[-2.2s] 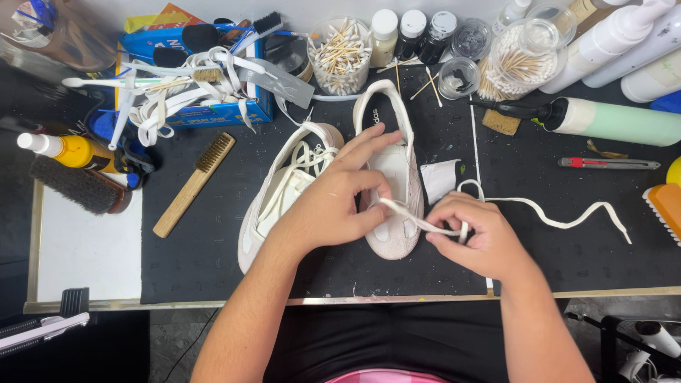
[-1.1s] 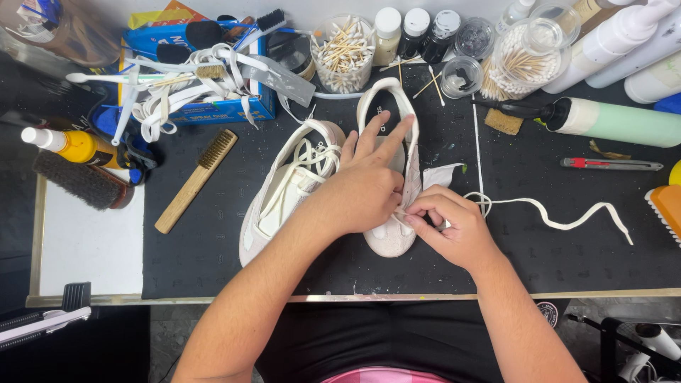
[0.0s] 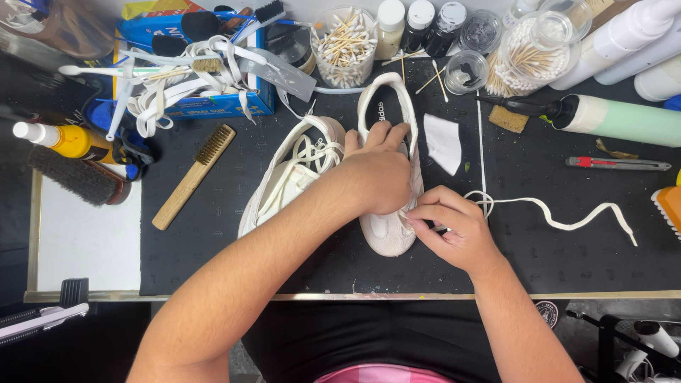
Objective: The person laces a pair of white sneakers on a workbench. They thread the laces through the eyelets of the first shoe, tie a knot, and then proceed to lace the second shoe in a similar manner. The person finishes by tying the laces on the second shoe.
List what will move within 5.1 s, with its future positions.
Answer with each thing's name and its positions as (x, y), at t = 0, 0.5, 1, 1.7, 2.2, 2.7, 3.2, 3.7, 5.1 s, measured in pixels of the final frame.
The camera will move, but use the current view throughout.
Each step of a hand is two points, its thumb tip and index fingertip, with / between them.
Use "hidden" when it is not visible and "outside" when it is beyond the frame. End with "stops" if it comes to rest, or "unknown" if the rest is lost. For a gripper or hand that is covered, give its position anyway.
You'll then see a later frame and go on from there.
left hand: (400, 192)/(395, 176) (395, 198)/(400, 182) (393, 189)/(401, 163) (407, 201)/(396, 170) (401, 193)/(393, 181) (399, 193)/(399, 191) (398, 203)/(401, 195) (401, 197)/(394, 193) (403, 208)/(395, 195)
right hand: (410, 220)/(409, 213) (410, 219)/(410, 211) (413, 217)/(411, 210) (412, 216)/(411, 208) (420, 207)/(411, 195) (423, 199)/(413, 195) (417, 197)/(415, 193) stops

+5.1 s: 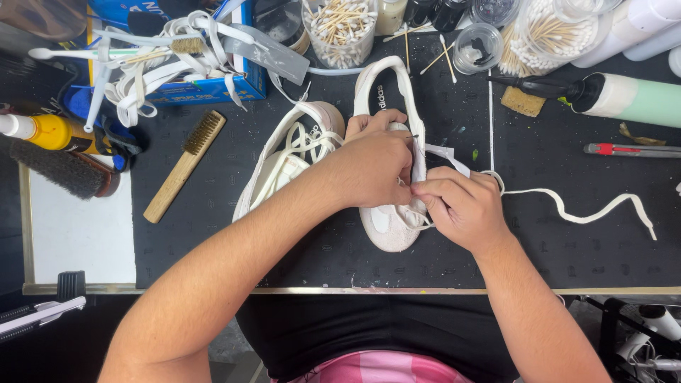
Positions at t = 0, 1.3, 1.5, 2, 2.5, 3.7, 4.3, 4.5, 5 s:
white flat shoelace: (485, 188) (488, 191) (489, 193) (483, 195) (480, 199) (477, 204) (477, 200) (484, 197) (490, 190)
left hand: (404, 203)/(397, 188) (406, 196)/(403, 186) (405, 186)/(401, 184) (381, 220)/(377, 197) (375, 213)/(383, 200) (412, 231)/(380, 174) (376, 191)/(377, 163) (370, 177)/(378, 165) (421, 205)/(428, 160)
right hand: (417, 190)/(420, 187) (419, 192)/(422, 188) (430, 198)/(434, 180) (410, 220)/(416, 203) (424, 214)/(431, 209) (505, 178)/(506, 183) (505, 195)/(509, 190) (517, 189)/(521, 188) (520, 185)/(529, 178)

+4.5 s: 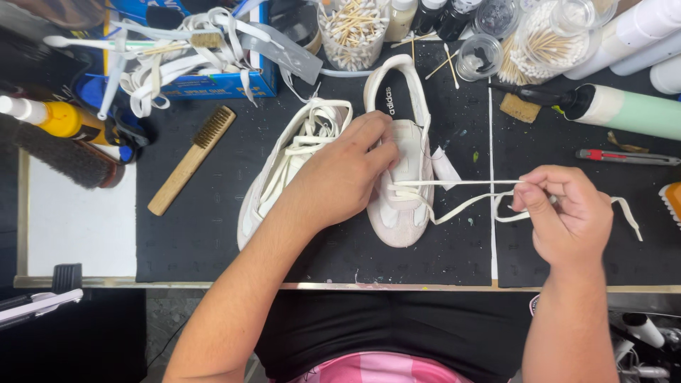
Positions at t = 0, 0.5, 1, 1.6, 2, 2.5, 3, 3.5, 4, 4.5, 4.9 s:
white sneaker with paper tag: (399, 151) (405, 146) (417, 143) (417, 143) (417, 143) (413, 145) (410, 147) (409, 150) (406, 150) (410, 148) (406, 144)
white flat shoelace: (490, 190) (497, 183) (422, 179) (417, 184) (433, 194) (426, 188) (432, 186) (430, 185) (405, 182) (387, 170) (383, 169)
left hand: (383, 169)/(391, 157) (435, 196)/(443, 152) (235, 127)/(238, 114) (348, 198)/(352, 175) (415, 206)/(416, 185) (406, 194)/(409, 178) (421, 189)/(425, 173) (415, 183)/(417, 164) (347, 153)/(350, 145) (285, 165)/(282, 161) (386, 212)/(407, 188)
right hand: (522, 182)/(526, 181) (527, 178)/(536, 171) (491, 200)/(497, 189) (601, 195)/(612, 197) (501, 227)/(510, 217) (451, 187)/(461, 171) (443, 182)/(449, 172) (433, 193)/(434, 163) (440, 189)/(429, 166) (425, 195)/(424, 185) (421, 199)/(420, 183)

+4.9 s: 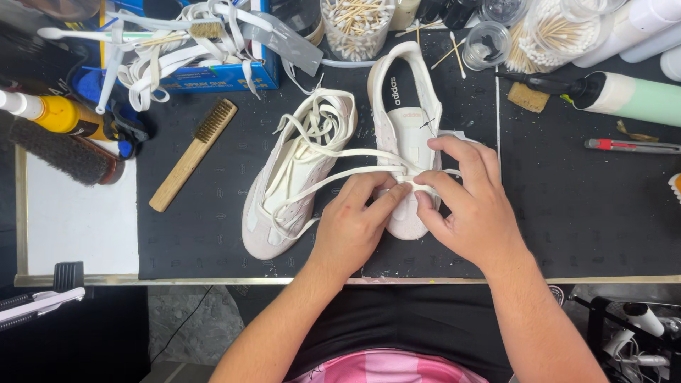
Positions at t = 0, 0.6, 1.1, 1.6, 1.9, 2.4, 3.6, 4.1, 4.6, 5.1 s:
white flat shoelace: (383, 167) (383, 165) (382, 163) (383, 164) (389, 166) (386, 165) (426, 186) (424, 187) (416, 184) (410, 181)
left hand: (387, 210)/(407, 186) (396, 209)/(395, 188) (391, 205)/(400, 187) (396, 191)/(393, 181) (395, 193)/(390, 187) (398, 196)/(392, 189) (417, 168)/(408, 158) (425, 146)/(414, 133) (403, 61)/(391, 66) (375, 4)/(364, 5)
right hand: (423, 197)/(421, 181) (429, 193)/(415, 178) (430, 191)/(416, 175) (430, 177)/(424, 166) (433, 193)/(432, 178) (438, 172)/(446, 171) (488, 194)/(487, 186) (475, 176)/(486, 184) (442, 186)/(461, 186) (429, 183)/(442, 180)

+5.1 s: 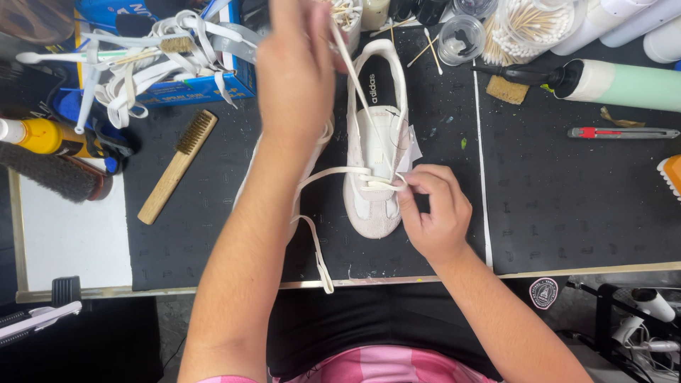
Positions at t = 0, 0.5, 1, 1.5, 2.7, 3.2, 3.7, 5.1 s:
white sneaker with paper tag: (378, 140) (377, 141) (385, 138) (389, 141) (378, 152) (376, 150) (381, 168) (385, 168)
white flat shoelace: (377, 179) (377, 178) (372, 175) (396, 191) (359, 187) (333, 185) (375, 206) (380, 207)
left hand: (324, 14)/(315, 16) outside/(293, 2) (369, 130)/(386, 106) (388, 165)/(384, 151) (100, 197)/(94, 186) (90, 222)/(130, 202) (362, 204)/(353, 187) (370, 205)/(362, 197)
right hand: (400, 180)/(410, 177) (396, 181)/(401, 178) (362, 179)/(370, 157) (429, 173)/(442, 168) (525, 149)/(528, 120) (383, 181)/(394, 181) (391, 198)/(392, 192) (388, 196)/(384, 185)

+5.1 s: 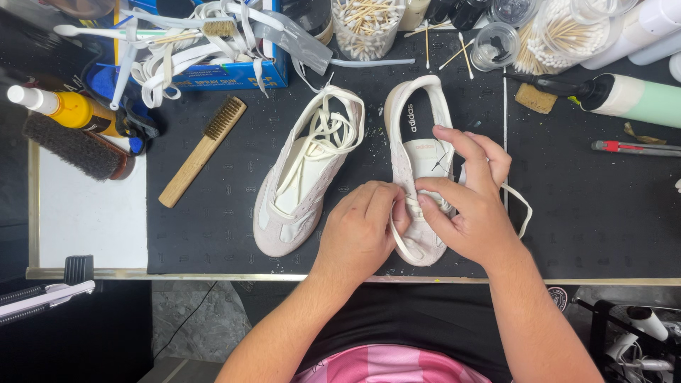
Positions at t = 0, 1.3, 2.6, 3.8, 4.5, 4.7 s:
white sneaker with paper tag: (419, 170) (428, 174) (428, 176) (418, 173) (428, 172) (436, 168)
white flat shoelace: (413, 211) (478, 199) (445, 200) (450, 197) (460, 205) (468, 207)
left hand: (403, 208)/(396, 199) (385, 199)/(417, 185) (417, 205)/(417, 197) (436, 148)/(424, 126) (447, 149)/(430, 141) (463, 165)/(459, 131)
right hand: (419, 200)/(417, 188) outside/(666, 198) (466, 181)/(470, 179) (474, 189)/(475, 187) (499, 205)/(511, 203) (478, 254)/(485, 249)

